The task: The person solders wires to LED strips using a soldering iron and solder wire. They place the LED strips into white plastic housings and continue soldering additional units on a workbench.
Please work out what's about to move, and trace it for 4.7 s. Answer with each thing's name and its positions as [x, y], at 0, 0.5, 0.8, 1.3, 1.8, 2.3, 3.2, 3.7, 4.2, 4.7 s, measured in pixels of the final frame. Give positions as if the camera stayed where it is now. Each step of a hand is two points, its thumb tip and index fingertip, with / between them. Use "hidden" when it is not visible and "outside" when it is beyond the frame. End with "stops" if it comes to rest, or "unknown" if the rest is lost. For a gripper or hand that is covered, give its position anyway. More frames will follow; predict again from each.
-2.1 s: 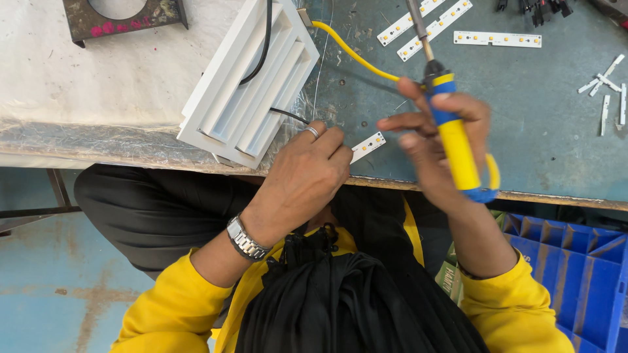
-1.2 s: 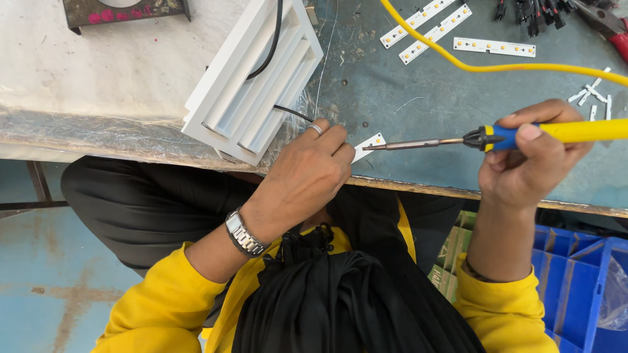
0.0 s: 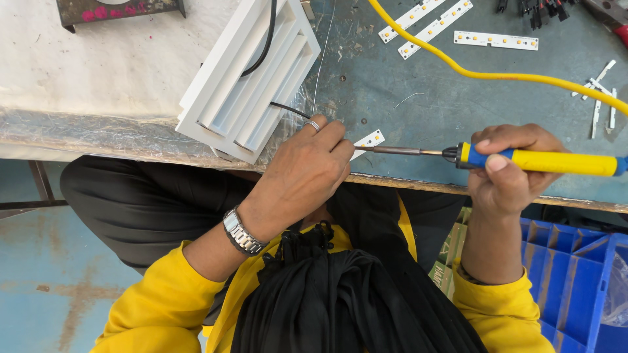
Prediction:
yellow and blue soldering iron: [481, 157] [486, 164] [483, 164] [479, 173] [486, 168] [479, 174] [477, 179] [465, 190] [471, 188] [467, 192]
right hand: [495, 158]/[494, 149] [498, 169]/[516, 159] [494, 167]/[515, 155] [487, 179]/[484, 165] [497, 174]/[493, 162] [485, 180]/[481, 166] [481, 186]/[480, 172] [469, 201]/[468, 185] [475, 199]/[475, 184] [470, 206]/[471, 188]

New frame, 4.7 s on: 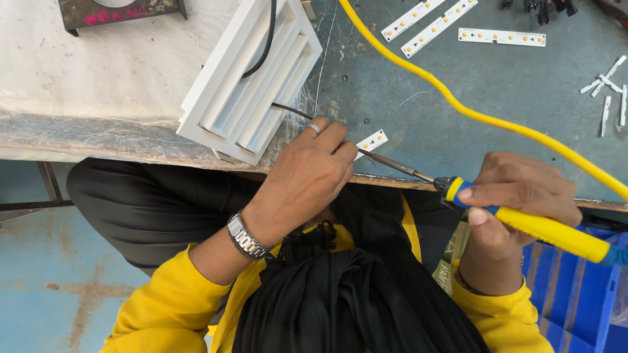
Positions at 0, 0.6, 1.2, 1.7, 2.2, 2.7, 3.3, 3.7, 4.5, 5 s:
yellow and blue soldering iron: [467, 194] [459, 210] [465, 205] [462, 204] [468, 199] stops
right hand: [470, 208]/[472, 190] [455, 222]/[458, 205] [465, 221]/[465, 199] [463, 219]/[460, 199] [472, 209]/[472, 193] [468, 209]/[468, 193] [473, 208]/[475, 193] [468, 211]/[468, 194] [472, 213]/[472, 196] [471, 208]/[470, 192]

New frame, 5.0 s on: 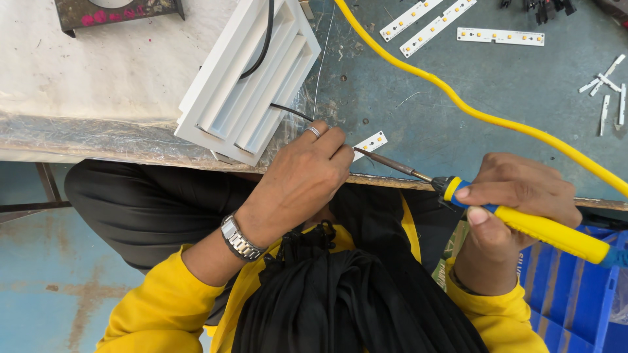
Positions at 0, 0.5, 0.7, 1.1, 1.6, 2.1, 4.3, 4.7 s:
yellow and blue soldering iron: [465, 194] [461, 192] [476, 191] [482, 180] [507, 156] [555, 127] [430, 106] [466, 82]
white plastic housing with black wires: [247, 80] [247, 80] [247, 80] [247, 80] [247, 80] [244, 28] hidden hidden
white LED strip: [363, 148] [361, 149] [361, 149] [360, 148] [363, 153] [298, 122] hidden hidden
left hand: [339, 164]/[337, 161] [343, 164]/[339, 162] [341, 164]/[337, 163] [345, 163]/[338, 162] [342, 161]/[349, 143] [254, 74]/[238, 13] unknown
right hand: [471, 205]/[470, 189] [465, 206]/[463, 186] [481, 204]/[478, 183] [494, 190]/[491, 172] [528, 164]/[542, 155] [576, 142]/[562, 123] [425, 132]/[440, 103] [451, 111]/[453, 82]

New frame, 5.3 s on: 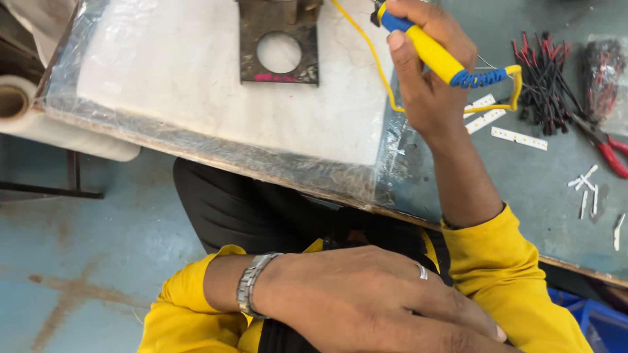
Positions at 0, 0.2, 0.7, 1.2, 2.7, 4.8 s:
yellow and blue soldering iron: [397, 22] outside outside stops
left hand: [407, 343]/[455, 338] [402, 325]/[444, 312] [510, 299]/[569, 296] outside [428, 252]/[439, 246] [511, 131]/[485, 98]
right hand: [393, 35]/[396, 17] [368, 13]/outside [308, 65]/outside [413, 177]/[423, 140] [407, 227]/[409, 196] outside

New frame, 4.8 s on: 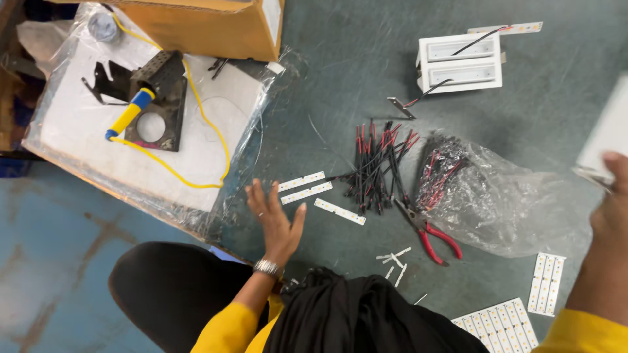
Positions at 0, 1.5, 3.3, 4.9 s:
white plastic housing: [608, 135] [291, 106] stops
white plastic housing: hidden hidden [626, 68] [322, 68]
white plastic housing: hidden hidden outside [374, 56]
right hand: [554, 169]/[621, 131] [474, 82]/[465, 69] outside unknown

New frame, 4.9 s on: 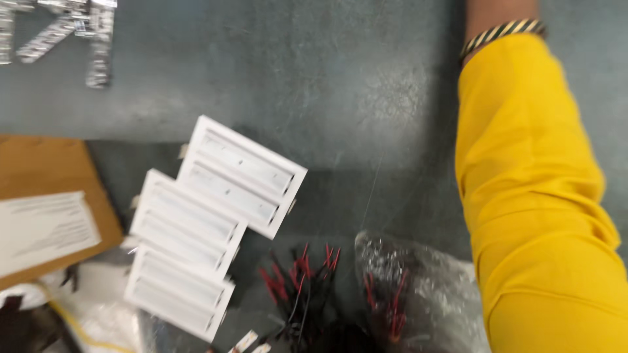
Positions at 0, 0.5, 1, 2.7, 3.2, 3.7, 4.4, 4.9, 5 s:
white plastic housing: hidden hidden outside [109, 306] stops
white plastic housing: hidden hidden hidden outside outside outside outside [320, 328] [345, 255]

